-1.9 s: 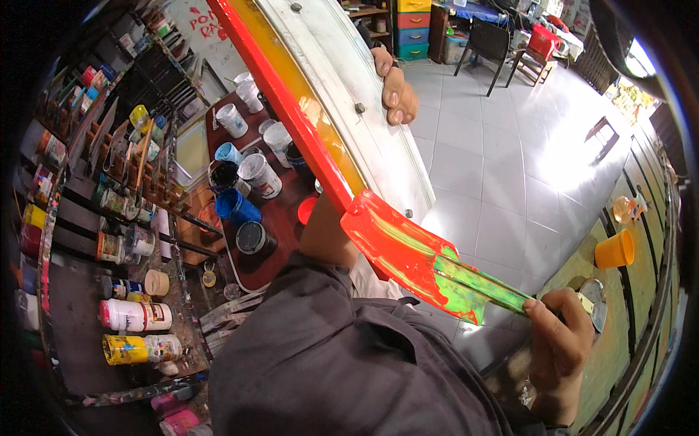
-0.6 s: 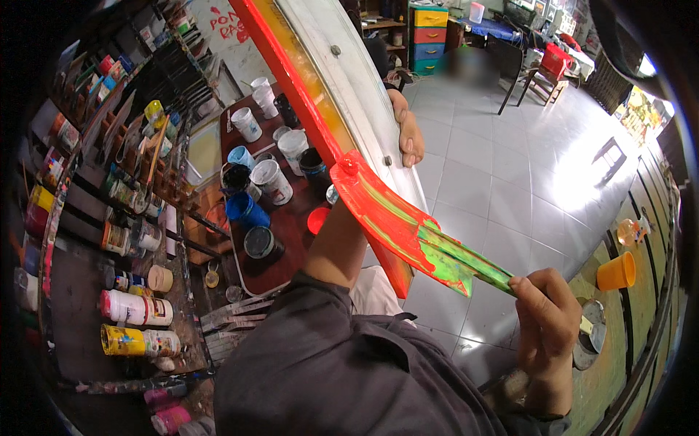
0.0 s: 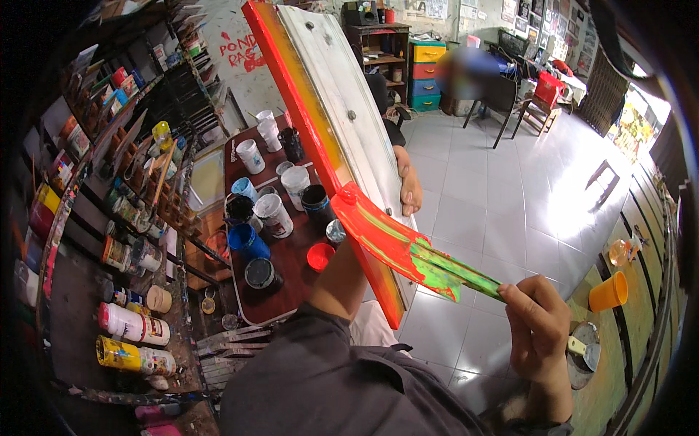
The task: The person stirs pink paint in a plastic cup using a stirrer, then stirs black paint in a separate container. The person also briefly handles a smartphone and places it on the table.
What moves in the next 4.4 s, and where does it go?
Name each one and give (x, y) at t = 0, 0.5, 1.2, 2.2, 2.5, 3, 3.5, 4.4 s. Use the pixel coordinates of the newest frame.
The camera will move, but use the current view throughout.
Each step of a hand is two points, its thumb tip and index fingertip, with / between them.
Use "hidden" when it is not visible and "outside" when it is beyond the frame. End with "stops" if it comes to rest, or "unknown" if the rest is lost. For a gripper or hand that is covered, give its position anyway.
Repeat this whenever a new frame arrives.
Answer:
metal squeegee with orange-red blade: (349, 153) (352, 154) (364, 176) (225, 302) (222, 329) (229, 329) (228, 326) (246, 237)
green spatula coated in red paint: (417, 251) (417, 225) (397, 169) (361, 244) (360, 264) (362, 274) (352, 258) hidden
left hand: (365, 173)/(401, 171) (370, 180)/(402, 181) (366, 186)/(396, 193) (226, 297)/(238, 288) (226, 319)/(233, 315) (232, 324)/(241, 317) (231, 325)/(240, 317) (219, 252)/(237, 231)
right hand: (509, 306)/(503, 286) (511, 282)/(506, 263) (503, 243)/(492, 218) (395, 263)/(389, 261) (398, 277)/(389, 271) (400, 281)/(390, 276) (389, 265)/(383, 261) (333, 289)/(326, 261)

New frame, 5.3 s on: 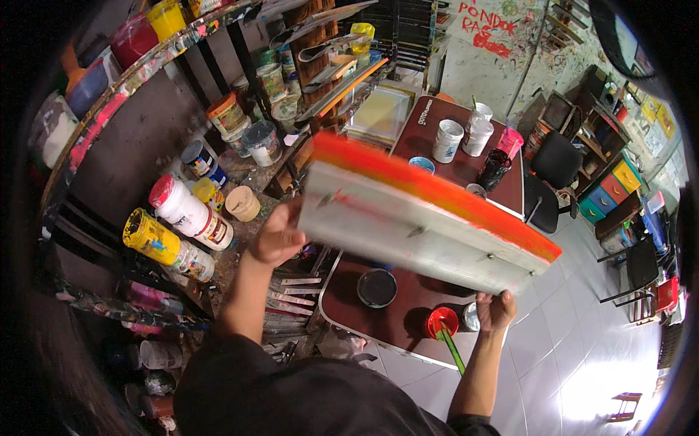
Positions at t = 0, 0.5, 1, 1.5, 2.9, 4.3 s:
metal squeegee with orange-red blade: (426, 218) (363, 175) (358, 129) (344, 124) (335, 125) (364, 130)
left hand: (297, 237)/(323, 189) (306, 247)/(300, 219) (327, 175)/(330, 154) (314, 162)/(317, 145) (305, 166)/(300, 147) (373, 379)/(370, 381)
right hand: (508, 293)/(502, 269) (448, 184)/(440, 185) (458, 228)/(452, 222) (449, 228)/(444, 221) (423, 252)/(425, 240) outside

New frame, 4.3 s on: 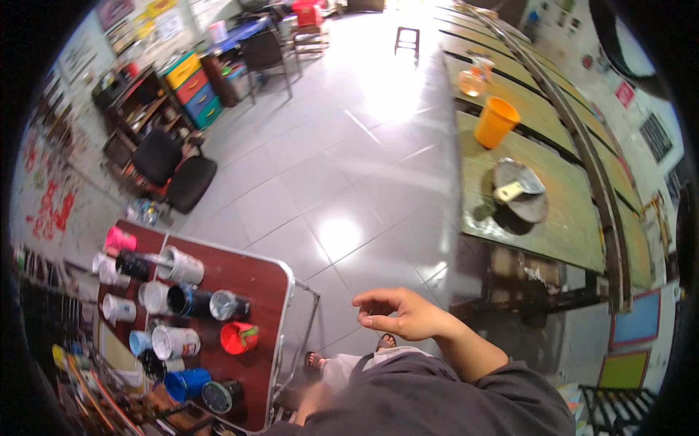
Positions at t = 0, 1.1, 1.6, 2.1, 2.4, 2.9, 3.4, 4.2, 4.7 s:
gold smartphone: hidden (423, 62) (456, 72) (458, 73) (458, 73) (458, 73) (458, 73) (458, 73) (459, 80)
left hand: (331, 372)/(335, 373) (403, 69)/(405, 73) (438, 76)/(439, 83) (425, 121)/(412, 126) (412, 156)/(399, 155) (327, 194)/(323, 192) (363, 147)/(361, 152) (415, 102)/(419, 104) (443, 81)/(469, 88)
right hand: (364, 321)/(354, 306) (450, 119)/(453, 111) (447, 86)/(455, 85) (389, 101)/(397, 109) (309, 120)/(310, 130) (230, 163)/(228, 173) (267, 164)/(268, 176) (338, 116)/(339, 126) (342, 113)/(342, 124)

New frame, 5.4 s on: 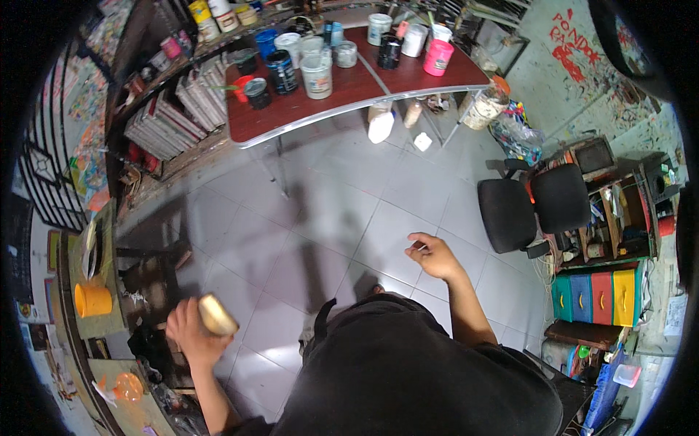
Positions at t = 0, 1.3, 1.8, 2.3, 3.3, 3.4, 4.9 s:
gold smartphone: (216, 315) (371, 101) (378, 84) stops
pink plastic paint cup: (438, 57) (438, 57) (438, 57) (438, 57) (441, 58) (440, 57) (428, 71)
translucent purple stirrer: hidden (433, 33) (433, 33) (433, 33) (433, 33) (433, 33) (440, 56)
left hand: (231, 331)/(193, 299) (366, 119)/(384, 107) (485, 73)/(480, 73) (433, 85)/(424, 83) (449, 73)/(426, 62) (449, 72)/(426, 62) (440, 90)/(410, 78)
right hand: (406, 254)/(407, 241) (458, 113)/(457, 109) (431, 85)/(429, 82) (453, 106)/(452, 102) (493, 87)/(488, 83) (491, 84)/(486, 79) (443, 53)/(438, 52)

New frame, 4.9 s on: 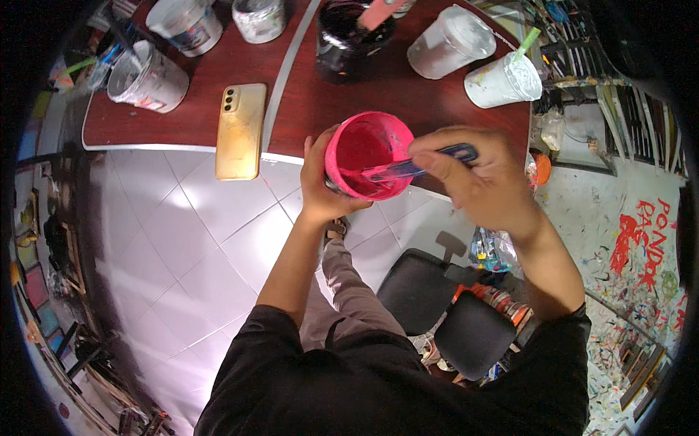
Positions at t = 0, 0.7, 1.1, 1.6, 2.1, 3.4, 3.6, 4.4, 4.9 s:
pink plastic paint cup: (370, 156) (381, 147) (598, 192) hidden (622, 258) hidden hidden (631, 266) (645, 261)
translucent purple stirrer: (406, 167) (421, 144) hidden hidden hidden hidden hidden (556, 275) hidden
left hand: (374, 199)/(335, 133) (375, 197)/(353, 129) (516, 138)/(527, 67) unknown
right hand: (421, 168)/(413, 153) (431, 148)/(422, 127) unknown

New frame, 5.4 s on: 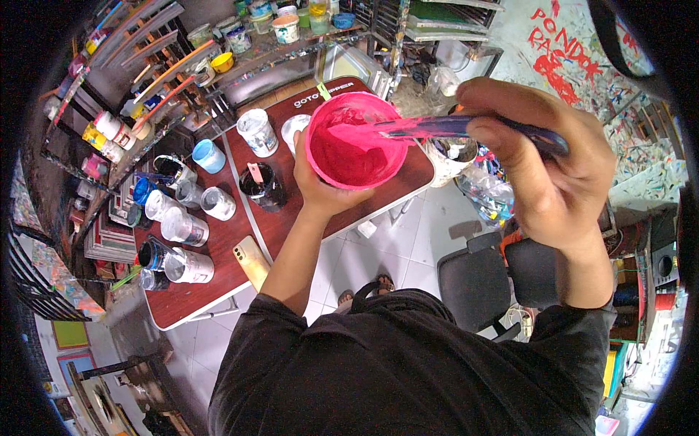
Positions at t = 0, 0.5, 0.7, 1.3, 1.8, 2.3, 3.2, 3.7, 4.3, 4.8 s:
pink plastic paint cup: (356, 142) (356, 157) (350, 160) (335, 169) (329, 172) (340, 184) (326, 189) (330, 182) (340, 151) (348, 149)
translucent purple stirrer: (448, 128) (398, 150) (363, 196) (373, 194) (341, 222) (385, 185) (400, 169) (396, 203) (391, 115) (386, 109)
left hand: (373, 181)/(318, 125) (368, 197)/(318, 134) (364, 189)/(319, 132) (287, 154)/(317, 131) (340, 189)/(301, 144) (353, 199)/(305, 149) (338, 208)/(313, 165) (338, 199)/(330, 163) (358, 187)/(307, 142) (367, 184)/(314, 137)
right hand: (484, 132)/(472, 108) (414, 166)/(399, 146) (391, 208)/(376, 195) (410, 213)/(396, 199) (378, 241)/(349, 242) (393, 200)/(380, 171) (423, 154)/(413, 151) (417, 191)/(409, 193) (409, 94)/(393, 68) (408, 84)/(390, 59)

